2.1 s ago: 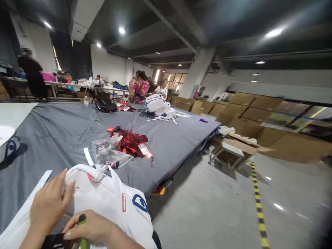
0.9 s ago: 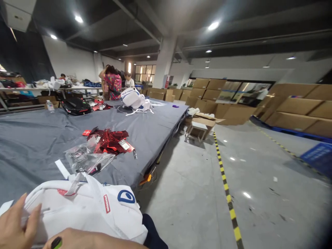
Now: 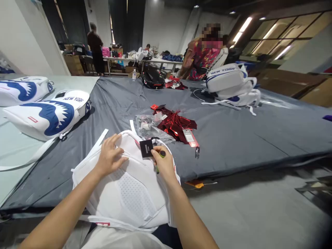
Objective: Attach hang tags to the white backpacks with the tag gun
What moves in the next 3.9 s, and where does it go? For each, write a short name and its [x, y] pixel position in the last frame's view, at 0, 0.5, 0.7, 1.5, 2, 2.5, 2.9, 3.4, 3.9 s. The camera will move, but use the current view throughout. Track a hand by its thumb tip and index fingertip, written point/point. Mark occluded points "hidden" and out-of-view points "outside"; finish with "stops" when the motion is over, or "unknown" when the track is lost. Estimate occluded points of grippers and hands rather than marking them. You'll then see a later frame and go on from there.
white shark-print backpack: [127, 183] [120, 183] [120, 183] [120, 183] [120, 185] [118, 182] stops
black card with pink charm: [147, 148] [135, 159] [131, 167] [134, 168] [143, 149] [133, 152] [129, 157] hidden hidden
green-handled tagging tool: [161, 158] [153, 163] [151, 171] [147, 175] [158, 158] [144, 153] [139, 158] [127, 158] [119, 148]
left hand: [127, 157]/[124, 154] [116, 154]/[122, 155] [130, 160]/[127, 161] [128, 171]/[127, 171] [126, 160]/[125, 153] [122, 162]/[122, 158] [121, 163]/[122, 160] [113, 152]/[105, 138] [111, 153]/[108, 141]
right hand: [153, 150]/[153, 150] [146, 159]/[141, 158] [143, 163]/[139, 160] [135, 170]/[133, 172] [149, 151]/[148, 150] [141, 154]/[135, 151] [139, 157]/[132, 155] [130, 158]/[127, 159] [121, 150]/[119, 150]

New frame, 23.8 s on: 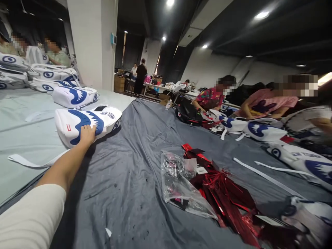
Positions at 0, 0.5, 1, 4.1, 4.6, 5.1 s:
white shark-print backpack: [87, 124] [72, 215] outside [104, 150] stops
left hand: [96, 137]/[94, 127] outside/[26, 235] [52, 187]/[47, 176] outside outside outside

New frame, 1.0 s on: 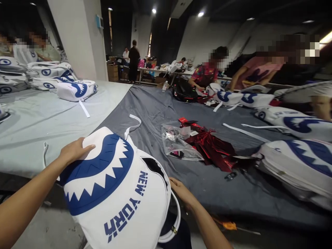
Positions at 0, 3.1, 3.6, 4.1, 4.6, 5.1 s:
white shark-print backpack: [117, 190] [115, 131] stops
green-handled tagging tool: hidden hidden outside [166, 179] [151, 184] [159, 189]
red hang tag: hidden hidden [284, 162] [142, 215] hidden hidden
left hand: [94, 146]/[86, 144] [190, 189]/[197, 177] [191, 179]/[194, 169] [154, 183]/[157, 179] [142, 189]/[143, 188] [145, 192]/[145, 193]

